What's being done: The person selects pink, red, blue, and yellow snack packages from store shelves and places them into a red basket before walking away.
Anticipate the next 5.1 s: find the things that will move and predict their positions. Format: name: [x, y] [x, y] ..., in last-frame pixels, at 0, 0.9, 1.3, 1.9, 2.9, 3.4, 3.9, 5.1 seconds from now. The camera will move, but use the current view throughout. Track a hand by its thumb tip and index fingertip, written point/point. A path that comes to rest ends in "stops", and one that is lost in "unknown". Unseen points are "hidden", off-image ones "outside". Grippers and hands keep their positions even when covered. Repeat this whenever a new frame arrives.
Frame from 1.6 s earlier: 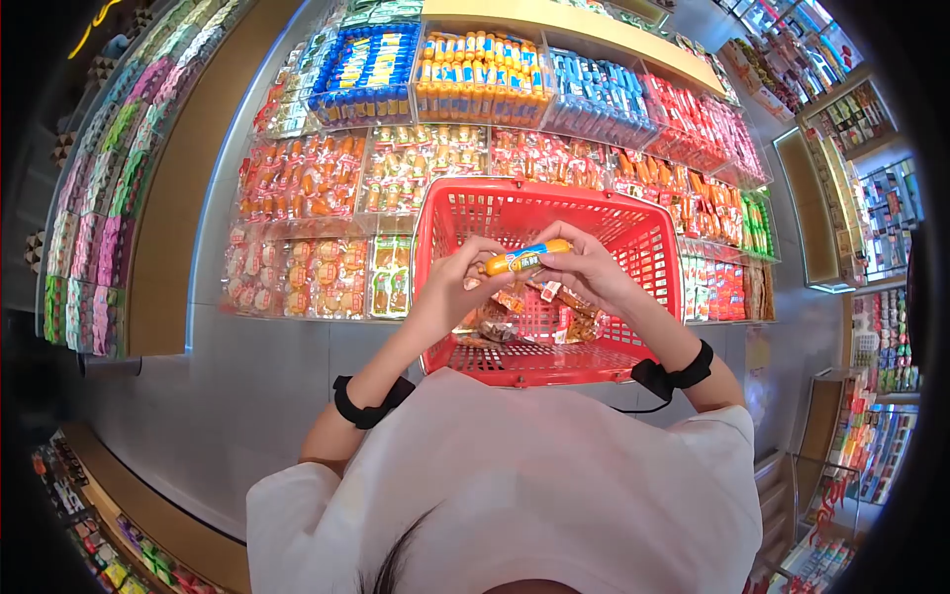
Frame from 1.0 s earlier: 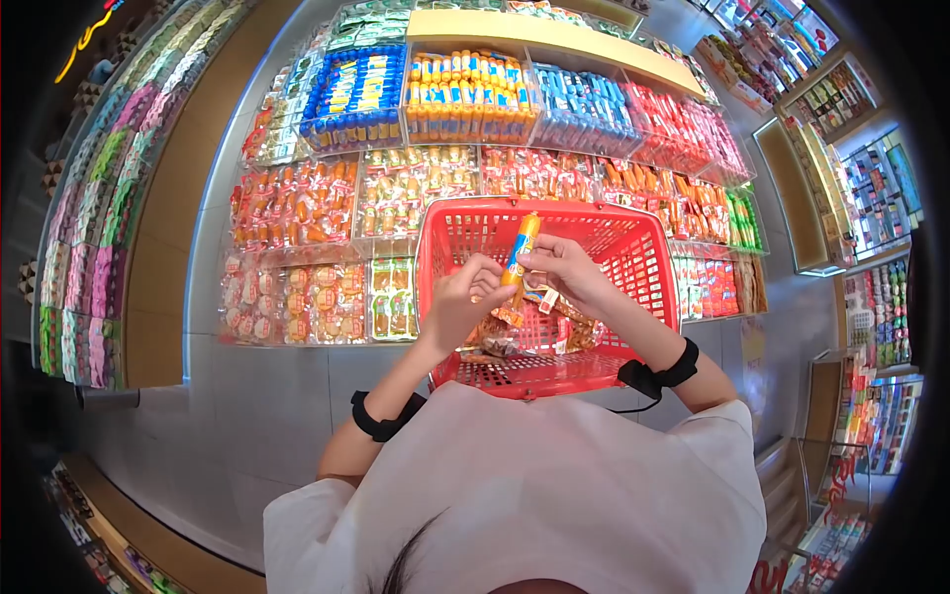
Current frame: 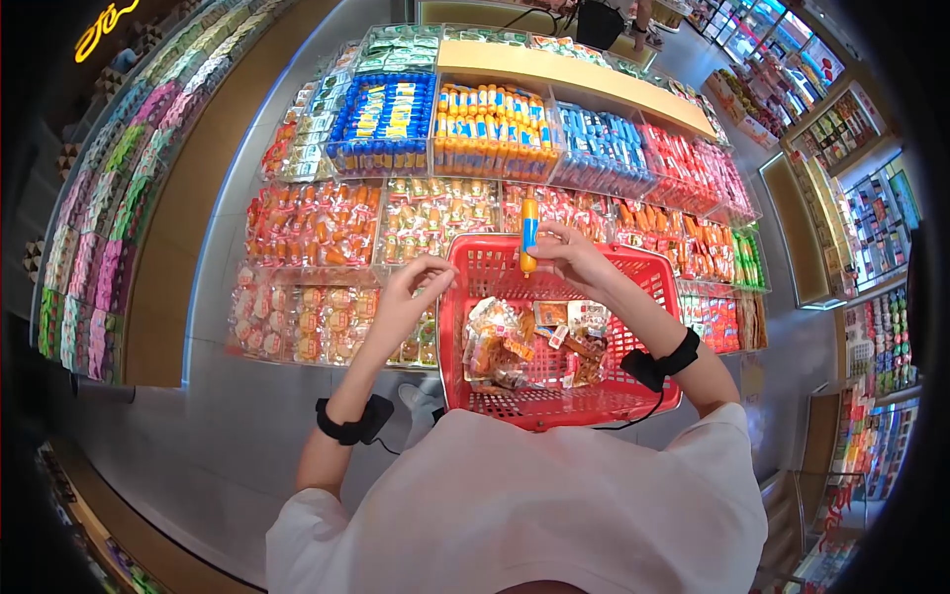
red shopping basket: [557, 333] [545, 320] [536, 320] [554, 331] stops
yellow sausage with blue label: [528, 235] [534, 129] [530, 127] hidden hidden hidden hidden hidden
yellow sausage with blue label: hidden hidden hidden hidden [551, 324] [543, 282] [541, 177] hidden
white snack pouch with dark lettering: [588, 324] [577, 276] [581, 279] hidden [600, 332] [601, 325] [596, 320] [591, 300]
left hand: [447, 276]/[452, 271] [478, 266]/[473, 264] stops
right hand: [534, 245]/[527, 234] [537, 128]/[538, 131] [525, 126]/[536, 127] [541, 293]/[550, 296] [553, 327]/[553, 328] [551, 281]/[543, 285] [546, 172]/[536, 177] [581, 192]/[582, 198]

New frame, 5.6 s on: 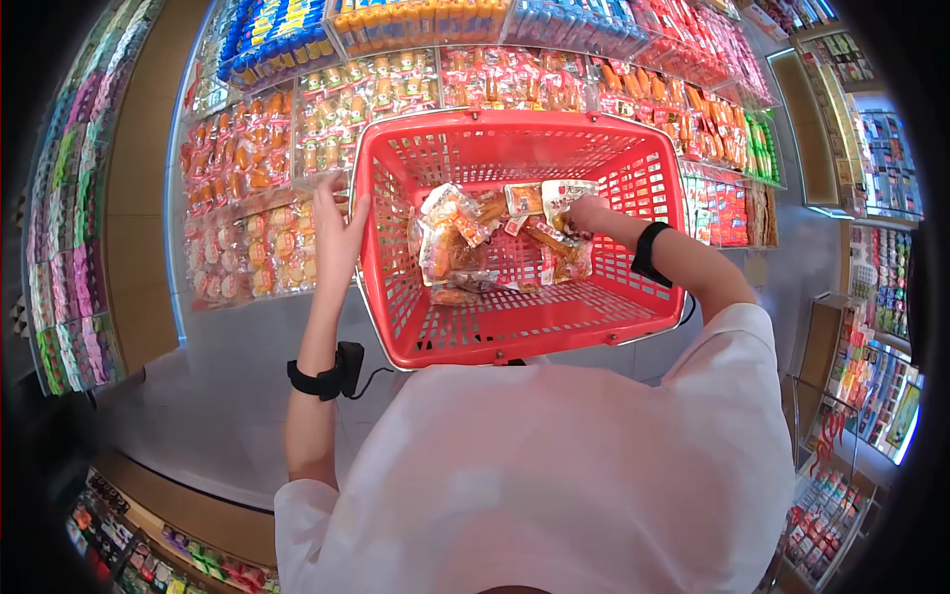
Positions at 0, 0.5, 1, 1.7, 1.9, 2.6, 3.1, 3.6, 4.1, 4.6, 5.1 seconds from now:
red shopping basket: [517, 241] [517, 240] [516, 236] [506, 237] [506, 236] [514, 237] [528, 237] [536, 246] [565, 302] [578, 346] [585, 476]
white snack pouch with dark lettering: [567, 205] [567, 212] [561, 206] [548, 211] [551, 212] [569, 217] [581, 219] [594, 229] [620, 294] [634, 384] [638, 463]
left hand: [366, 196]/[341, 173] [364, 211]/[369, 214] [357, 213]/[363, 221] [357, 215]/[358, 217] [357, 216]/[359, 221] [358, 215]/[363, 230] [366, 257]/[364, 266] [365, 297]/[359, 300] [411, 322]/[420, 320] [546, 417]/[550, 394] [454, 476]/[459, 471]
right hand: [575, 230]/[582, 218] [531, 216]/[532, 212] [472, 242]/[454, 220] [487, 227]/[487, 218] [471, 217]/[472, 212] [538, 191]/[541, 183] [646, 212]/[640, 205] [684, 243]/[683, 243] [729, 259]/[723, 257] [641, 281]/[604, 290] [681, 500]/[665, 511]

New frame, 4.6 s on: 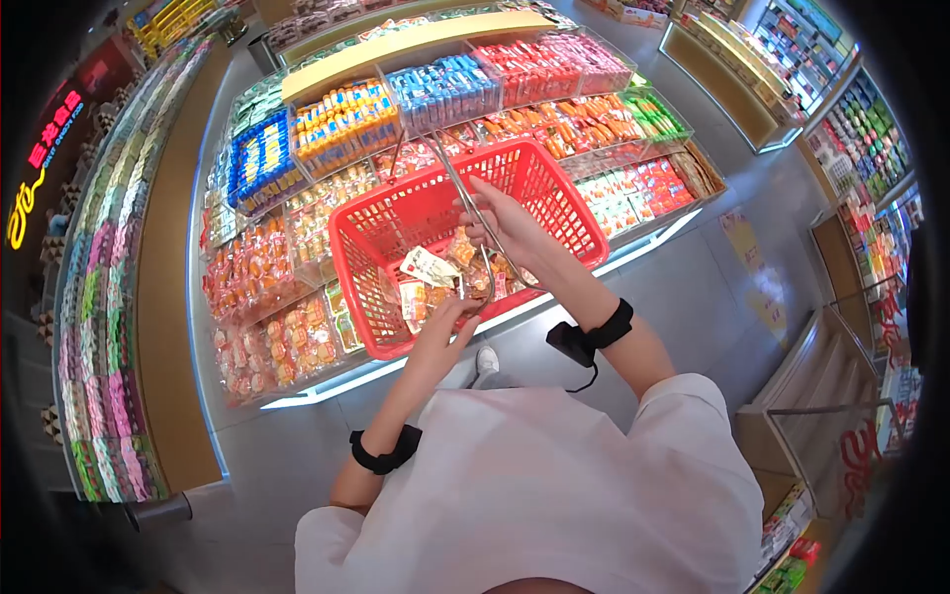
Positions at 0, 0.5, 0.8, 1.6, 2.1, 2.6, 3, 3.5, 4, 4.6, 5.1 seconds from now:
red shopping basket: [466, 249] [517, 341] [607, 398] [707, 446] [740, 408] [776, 351] [796, 297] [810, 244] [803, 200] [813, 183] [815, 194]
white snack pouch with dark lettering: [515, 250] [555, 304] [637, 395] hidden hidden hidden [807, 301] [816, 237] [805, 192] [811, 171] [811, 178]
left hand: [476, 320]/[476, 307] [415, 392]/[417, 386] [470, 395]/[474, 389] [733, 389]/[736, 382] [872, 361]/[871, 361] [868, 244]/[871, 243] [800, 233]/[801, 231] [798, 225]/[797, 224] [779, 200]/[777, 200] [760, 224]/[751, 227] [767, 228]/[757, 229]
right hand: [471, 183]/[458, 204] [643, 331]/[636, 354] [684, 411]/[675, 409] [724, 461]/[724, 475] [750, 425]/[752, 437] [788, 368]/[791, 377] [804, 314]/[807, 322] [817, 257]/[820, 263] [815, 210]/[819, 218] [821, 198]/[824, 203] [824, 204]/[828, 206]

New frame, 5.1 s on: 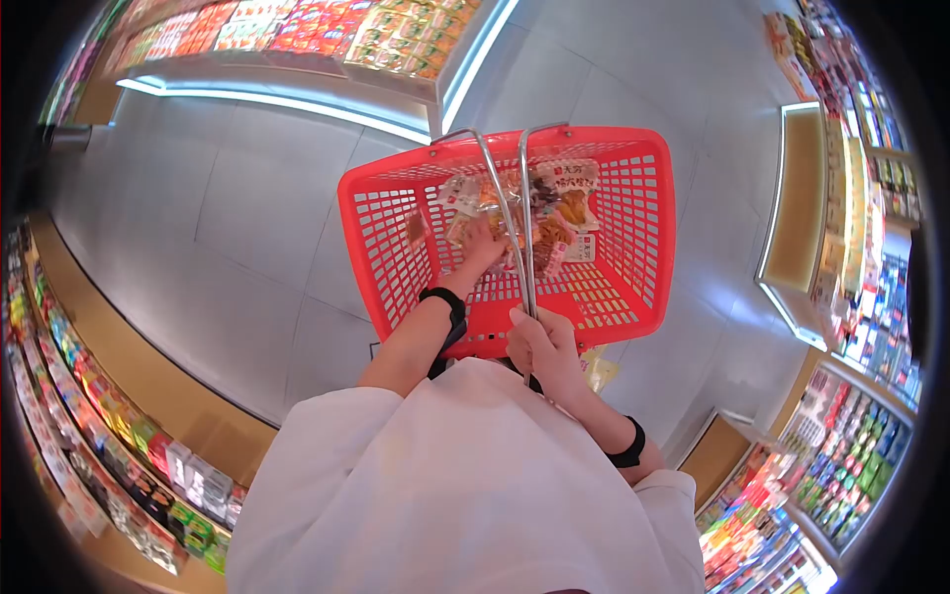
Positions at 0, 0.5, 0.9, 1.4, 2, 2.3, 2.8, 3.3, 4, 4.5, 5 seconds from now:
red shopping basket: [509, 238] [502, 236] [514, 225] [543, 256] [564, 174] [564, 137] [575, 102] [595, 73] [656, 71] [703, 62] [731, 81]
yellow-green snack packet: hidden [475, 225] [486, 219] [480, 167] [393, 46] [404, 54] [409, 58] hidden hidden hidden hidden
left hand: [499, 238]/[479, 218] [454, 227]/[439, 227] [473, 220]/[466, 220] [443, 157]/[444, 163] [377, 44]/[375, 46] [400, 46]/[396, 46] [410, 56]/[397, 57] [442, 21]/[437, 21] [688, 77]/[678, 84] [731, 85]/[728, 95] [740, 94]/[737, 102]
right hand: [514, 312]/[528, 340] [537, 306]/[554, 340] [557, 281]/[568, 307] [598, 267]/[605, 297] [624, 214]/[630, 239] [635, 179]/[639, 203] [635, 135]/[643, 155] [651, 110]/[656, 126] [688, 98]/[696, 111] [711, 84]/[715, 88] [726, 86]/[718, 87]

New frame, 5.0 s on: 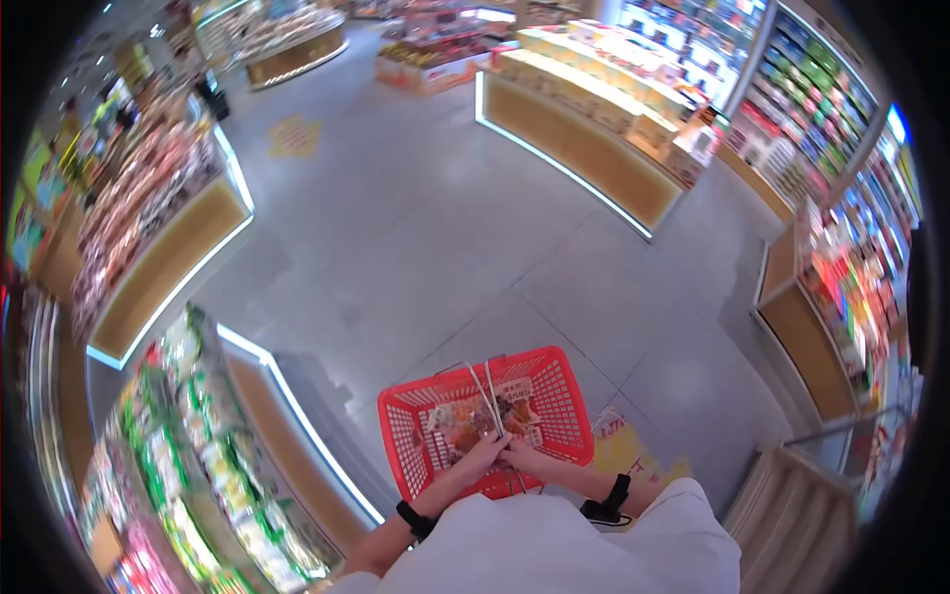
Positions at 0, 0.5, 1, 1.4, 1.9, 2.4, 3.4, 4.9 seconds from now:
red shopping basket: [485, 423] [505, 342] [554, 250] [600, 219] [643, 196] [627, 166] [566, 92] [430, 48]
left hand: [508, 434]/[516, 436] [518, 366]/[526, 382] [563, 266]/[566, 283] [609, 237]/[611, 253] [638, 214]/[636, 228] [638, 173]/[638, 182] [576, 91]/[582, 100] [429, 44]/[430, 47]
right hand: [494, 453]/[490, 446] [487, 379]/[490, 383] [522, 279]/[525, 293] [575, 234]/[575, 252] [623, 180]/[622, 200] [615, 165]/[620, 182] [574, 99]/[569, 103] [441, 49]/[444, 46]

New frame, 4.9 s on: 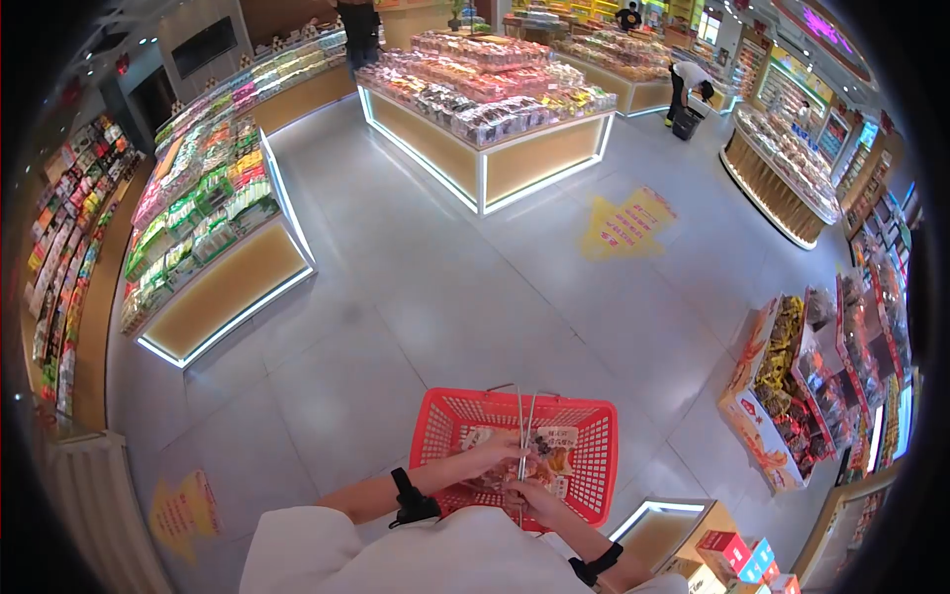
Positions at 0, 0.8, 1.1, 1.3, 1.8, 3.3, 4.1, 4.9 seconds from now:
red shopping basket: [514, 454] [522, 277] [564, 219] [581, 187] [615, 156] [753, 188] [781, 191] [825, 209]
left hand: [530, 450]/[539, 451] [528, 269]/[532, 278] [519, 222]/[521, 230] [527, 172]/[530, 179] [536, 139]/[538, 144] [748, 181]/[749, 187] [778, 185]/[777, 181] [822, 203]/[822, 207]
right hand: [507, 483]/[518, 493] [541, 289]/[552, 294] [571, 229]/[582, 234] [589, 194]/[598, 197] [619, 161]/[623, 163] [746, 176]/[744, 184] [806, 203]/[803, 204] [837, 227]/[834, 227]

